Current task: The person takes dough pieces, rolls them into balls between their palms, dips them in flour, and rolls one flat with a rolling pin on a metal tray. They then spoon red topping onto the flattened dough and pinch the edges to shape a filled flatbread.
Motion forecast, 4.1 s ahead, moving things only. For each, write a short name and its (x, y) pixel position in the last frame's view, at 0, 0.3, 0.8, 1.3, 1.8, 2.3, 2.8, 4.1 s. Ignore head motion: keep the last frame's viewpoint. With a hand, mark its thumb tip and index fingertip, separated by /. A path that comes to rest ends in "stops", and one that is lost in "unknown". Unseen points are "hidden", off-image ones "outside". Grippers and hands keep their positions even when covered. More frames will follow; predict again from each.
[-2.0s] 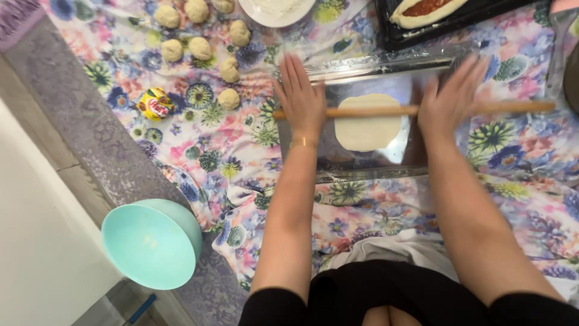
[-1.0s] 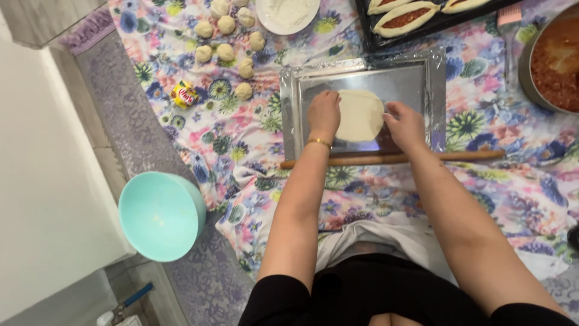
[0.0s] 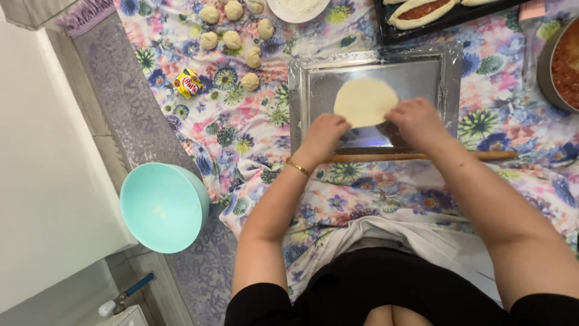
left hand: (341, 132)/(350, 127) (350, 129)/(354, 112) (358, 126)/(351, 96) (362, 119)/(354, 92) (360, 114)/(354, 85) (353, 116)/(340, 94) (357, 138)/(340, 117) (351, 140)/(340, 122)
right hand: (399, 123)/(389, 117) (388, 128)/(377, 113) (365, 117)/(369, 93) (543, 121)/(553, 111) outside outside outside outside

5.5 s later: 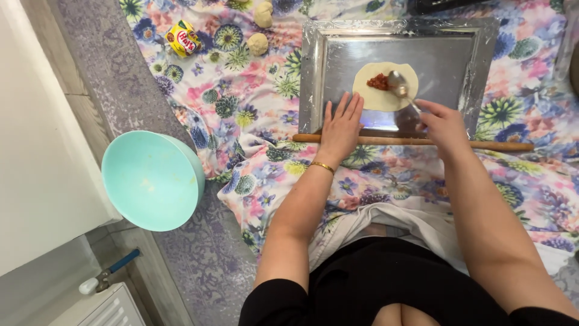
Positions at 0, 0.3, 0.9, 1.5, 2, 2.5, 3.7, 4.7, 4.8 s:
metal spoon: (406, 94) (404, 95) (389, 89) (415, 95) (409, 90) (398, 109) (424, 91) outside outside
right hand: (423, 115)/(419, 100) (421, 117)/(413, 105) (408, 105)/(400, 94) (433, 111)/(429, 101) (422, 108)/(415, 95) (417, 123)/(410, 112) (444, 117)/(443, 107) outside outside

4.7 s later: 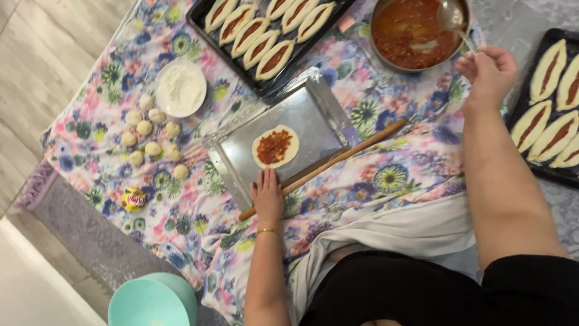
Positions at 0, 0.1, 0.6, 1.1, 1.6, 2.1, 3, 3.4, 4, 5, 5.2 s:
metal spoon: (461, 33) (477, 26) (450, 39) (445, 45) (347, 103) (304, 128) (310, 130) (318, 125) (324, 128) (294, 135) (309, 123)
right hand: (482, 52)/(484, 49) (499, 42)/(500, 43) (475, 43)/(473, 41) (478, 51)/(482, 52) (370, 92)/(372, 93) (312, 122)/(311, 123) (328, 124)/(326, 123) (334, 120)/(333, 120) (340, 122)/(342, 122) (308, 127)/(310, 127) (324, 118)/(325, 119)

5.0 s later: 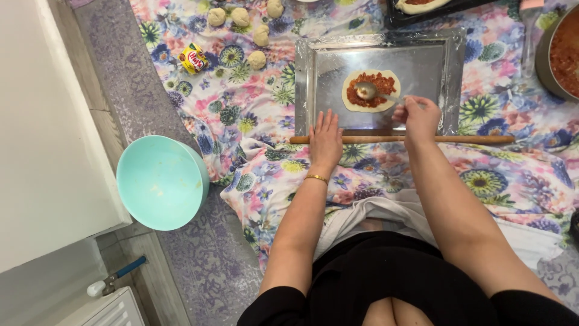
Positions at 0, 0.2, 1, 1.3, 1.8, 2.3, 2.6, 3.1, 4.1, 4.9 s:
metal spoon: (384, 97) (407, 93) (386, 98) (386, 97) (402, 106) (409, 106) (408, 106) (463, 98) outside hidden
left hand: (341, 131)/(336, 116) (341, 130)/(336, 116) (341, 131)/(337, 116) (341, 130)/(337, 115) (339, 130)/(337, 116) (339, 131)/(336, 117) (338, 132)/(335, 117) (335, 129)/(334, 116) (336, 120)/(334, 109) (351, 114)/(354, 108)
right hand: (408, 96)/(408, 97) (430, 97)/(429, 98) (411, 94)/(409, 95) (409, 98)/(407, 98) (426, 109)/(425, 110) (436, 107)/(435, 108) (433, 105)/(432, 106) (564, 97)/(566, 100) (510, 85)/(527, 74) (395, 108)/(398, 106)

